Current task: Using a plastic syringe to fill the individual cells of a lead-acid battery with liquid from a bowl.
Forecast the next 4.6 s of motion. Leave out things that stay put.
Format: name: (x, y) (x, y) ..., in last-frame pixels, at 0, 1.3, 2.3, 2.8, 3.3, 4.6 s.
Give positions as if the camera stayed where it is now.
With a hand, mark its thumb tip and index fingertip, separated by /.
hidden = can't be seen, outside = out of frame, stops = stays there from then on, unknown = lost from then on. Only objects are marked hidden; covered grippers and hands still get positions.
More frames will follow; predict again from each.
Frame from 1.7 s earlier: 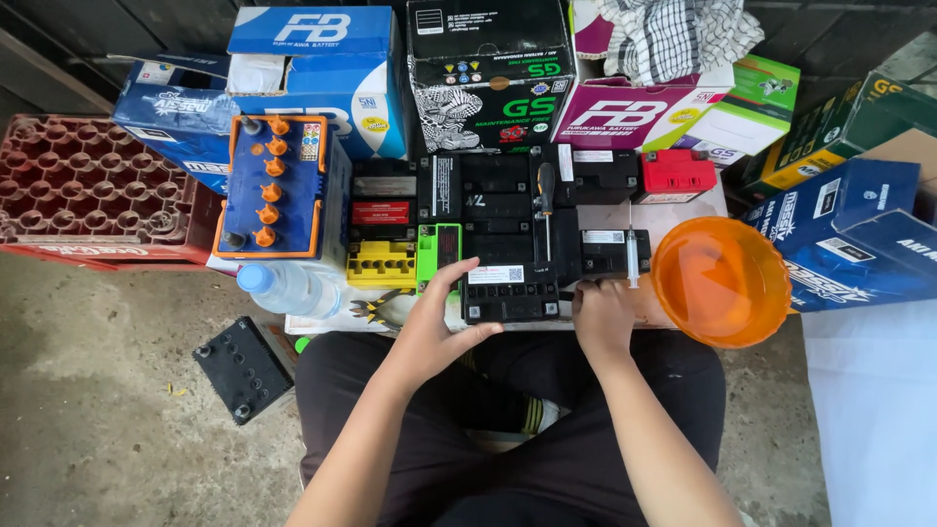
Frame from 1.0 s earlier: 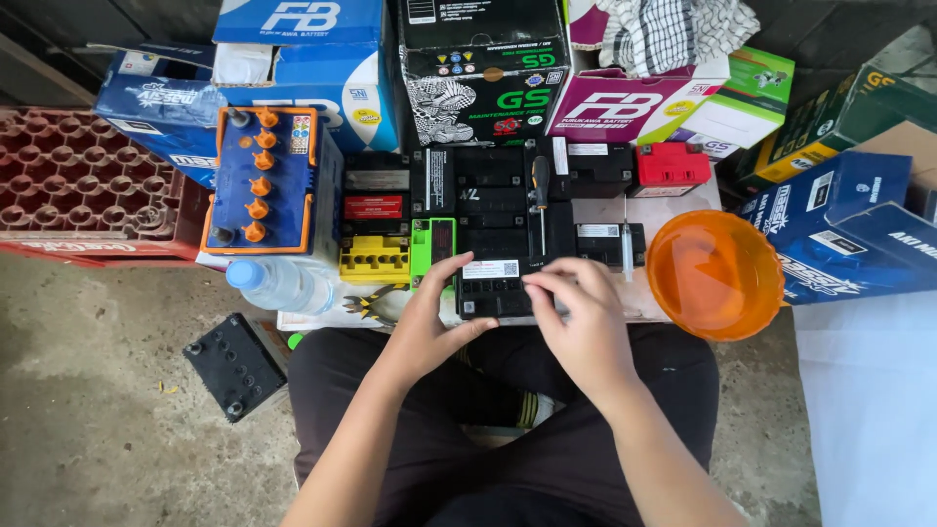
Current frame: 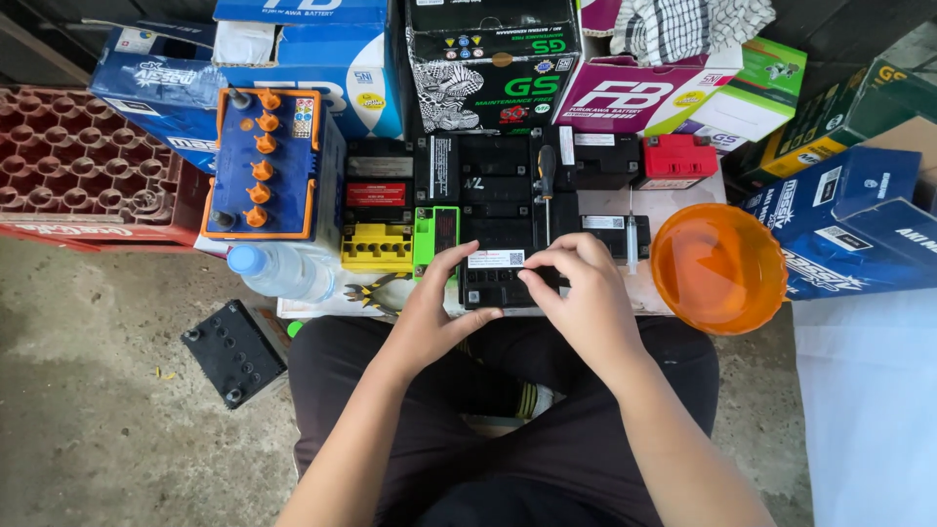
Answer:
small black rubber cell cap: hidden hidden hidden hidden (586, 274) (502, 273)
right hand: (528, 276)/(529, 267) (550, 285)/(522, 272) (592, 270)/(584, 248) (589, 290)/(594, 280) (584, 278)/(587, 275) (509, 274)/(510, 272)

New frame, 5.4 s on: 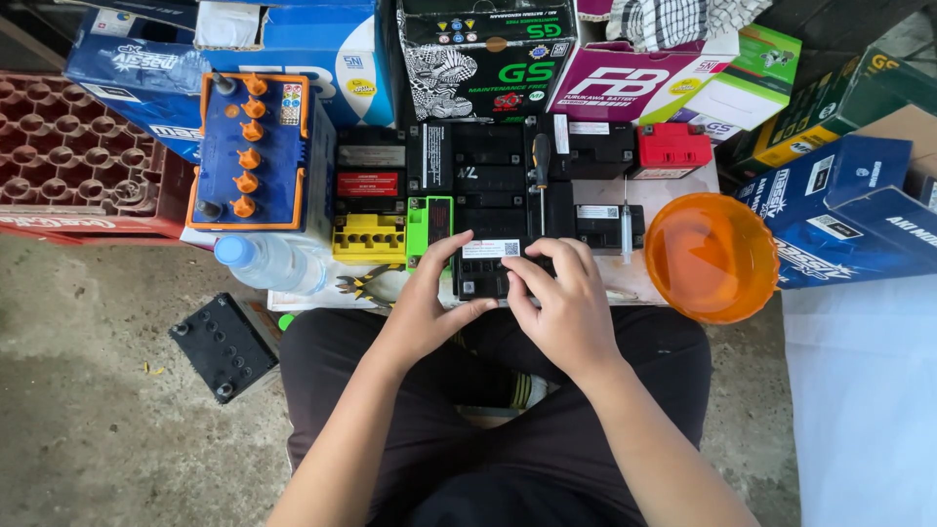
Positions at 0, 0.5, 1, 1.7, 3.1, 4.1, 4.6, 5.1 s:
small black rubber cell cap: hidden hidden hidden (582, 267) (568, 292) (499, 264) (492, 267) (491, 267)
right hand: (516, 270)/(505, 261) (517, 272)/(501, 265) (522, 274)/(499, 263) (581, 270)/(586, 265) (566, 293)/(568, 289) (505, 273)/(494, 254) (513, 278)/(489, 264) (495, 273)/(495, 267)

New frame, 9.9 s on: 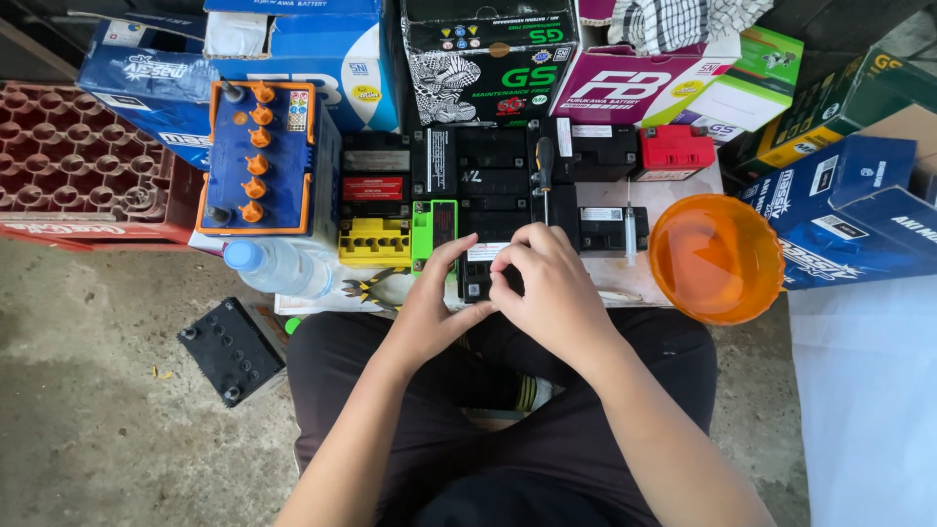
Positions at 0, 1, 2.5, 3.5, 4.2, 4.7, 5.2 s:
small black rubber cell cap: hidden hidden (581, 268) (571, 293) (481, 268) (472, 269) (475, 273)
left hand: (494, 310)/(473, 238) (495, 309)/(474, 236) (497, 302)/(481, 257) (501, 305)/(493, 267) (485, 306)/(460, 257) (481, 304)/(464, 266) (481, 305)/(463, 267)
right hand: (499, 276)/(502, 277) (511, 270)/(502, 261) (578, 275)/(582, 265) (568, 298)/(571, 292) (484, 269)/(477, 262) (479, 274)/(474, 268) (482, 278)/(471, 273)

